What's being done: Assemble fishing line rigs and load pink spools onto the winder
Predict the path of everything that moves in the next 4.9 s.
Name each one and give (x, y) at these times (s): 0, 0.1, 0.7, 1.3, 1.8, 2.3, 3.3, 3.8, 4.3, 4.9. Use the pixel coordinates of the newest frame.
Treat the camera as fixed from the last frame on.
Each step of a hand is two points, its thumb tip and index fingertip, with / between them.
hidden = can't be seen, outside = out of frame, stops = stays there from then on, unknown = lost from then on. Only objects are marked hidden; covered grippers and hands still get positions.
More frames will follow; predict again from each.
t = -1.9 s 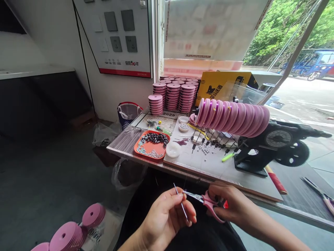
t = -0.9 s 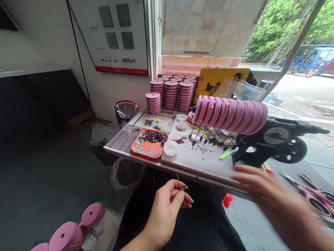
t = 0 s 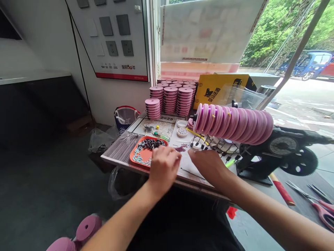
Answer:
green lighter: (162, 136) (162, 136) (162, 136) (162, 136) (162, 136) (162, 136) (162, 136) (162, 136) (153, 159) (137, 204)
left hand: (179, 157)/(181, 158) (173, 146)/(174, 147) (172, 144)/(172, 143) (159, 203)/(158, 203) (170, 216)/(170, 220) (173, 216)/(174, 218) (170, 218)/(174, 222) (171, 215)/(169, 212) (154, 209)/(149, 203) (138, 215)/(125, 206)
right hand: (197, 156)/(193, 157) (197, 158)/(192, 157) (195, 176)/(189, 179) (168, 226)/(170, 236) (173, 219)/(173, 230) (179, 214)/(177, 221) (177, 215)/(175, 223) (180, 209)/(177, 215) unknown

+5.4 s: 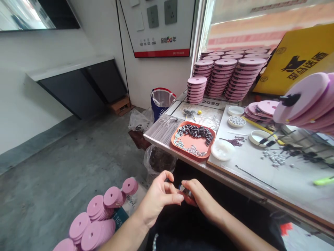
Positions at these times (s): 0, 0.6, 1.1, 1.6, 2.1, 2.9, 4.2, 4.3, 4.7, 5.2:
green lighter: (186, 190) (189, 185) (195, 186) (194, 181) (194, 181) (206, 121) stops
left hand: (186, 198)/(173, 182) (185, 194)/(172, 182) (189, 195)/(177, 183) (185, 192)/(183, 189) (184, 188)/(180, 190) (199, 189)/(195, 189) (198, 187)/(194, 189) (198, 188)/(194, 190) (186, 179)/(182, 180) (196, 198)/(194, 197)
right hand: (182, 180)/(189, 200) (187, 175)/(189, 197) (181, 193)/(180, 196) (185, 186)/(185, 190) (189, 187)/(188, 189) (229, 132)/(220, 133) (257, 150)/(249, 162) (257, 149)/(255, 165) (222, 210)/(230, 224) (203, 204)/(201, 213)

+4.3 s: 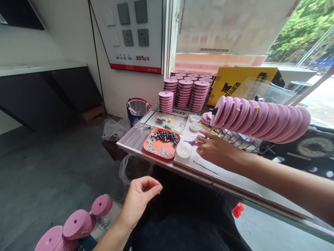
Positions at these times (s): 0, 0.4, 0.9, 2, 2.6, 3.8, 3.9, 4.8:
left hand: (163, 187)/(161, 189) (153, 181)/(151, 183) (160, 195)/(159, 195) (167, 199)/(167, 200) (164, 199)/(166, 203) stops
right hand: (204, 148)/(203, 161) (181, 201)/(187, 211) (165, 199)/(165, 208) (172, 198)/(170, 203) (172, 198)/(168, 203) (168, 198)/(166, 205) (168, 199)/(166, 206) (171, 196)/(168, 202)

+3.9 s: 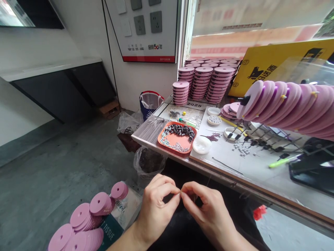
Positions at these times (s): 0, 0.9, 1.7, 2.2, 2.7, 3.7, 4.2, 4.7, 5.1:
thin dark purple sleeve: (181, 192) (182, 192) (184, 192) hidden hidden hidden hidden (186, 186) (183, 187)
left hand: (178, 192)/(181, 200) (179, 191)/(181, 198) (181, 192)/(182, 198) (185, 198)/(186, 190) (180, 195)/(182, 201) (181, 196)/(185, 202) (180, 194)/(183, 199) (183, 194)/(184, 183) (182, 184)/(180, 192)
right hand: (184, 192)/(182, 199) (188, 190)/(185, 196) (189, 190)/(187, 196) (190, 189)/(190, 199) (188, 192)/(189, 203) (188, 194)/(187, 204) (186, 193)/(188, 205) (192, 188)/(194, 199) (188, 188)/(187, 195)

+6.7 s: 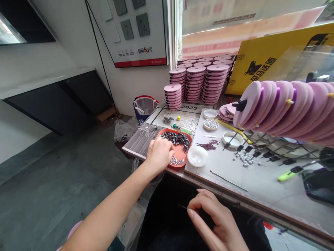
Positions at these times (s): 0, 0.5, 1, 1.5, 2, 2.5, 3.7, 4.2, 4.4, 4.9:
left hand: (173, 150)/(173, 154) (182, 195)/(176, 188) (183, 204)/(168, 194) (184, 207)/(178, 204) (198, 204)/(203, 200) (199, 198)/(203, 178) (190, 197)/(198, 175) (189, 198)/(198, 175) (188, 196)/(199, 174) (187, 191)/(204, 172)
right hand: (192, 210)/(193, 219) (197, 210)/(197, 220) (196, 212)/(194, 221) (195, 209)/(192, 218) (218, 186)/(216, 194) (211, 177)/(211, 184) (229, 182)/(230, 194) (229, 182)/(230, 193) (231, 181)/(231, 193) (275, 193)/(278, 209)

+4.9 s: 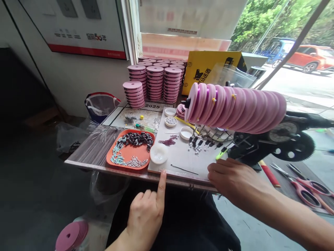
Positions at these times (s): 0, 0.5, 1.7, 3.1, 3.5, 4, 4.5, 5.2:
left hand: (152, 198)/(165, 173) (152, 194)/(165, 171) (170, 197)/(173, 202) (183, 203)/(181, 216) (178, 206)/(174, 219) (169, 216)/(173, 224) (167, 216)/(172, 235) (168, 219)/(172, 231)
right hand: (216, 176)/(218, 188) (220, 176)/(220, 186) (181, 201)/(178, 207) (181, 199)/(185, 216) (178, 202)/(179, 210) (173, 212)/(167, 210) (165, 220)/(167, 223) (167, 215)/(167, 222)

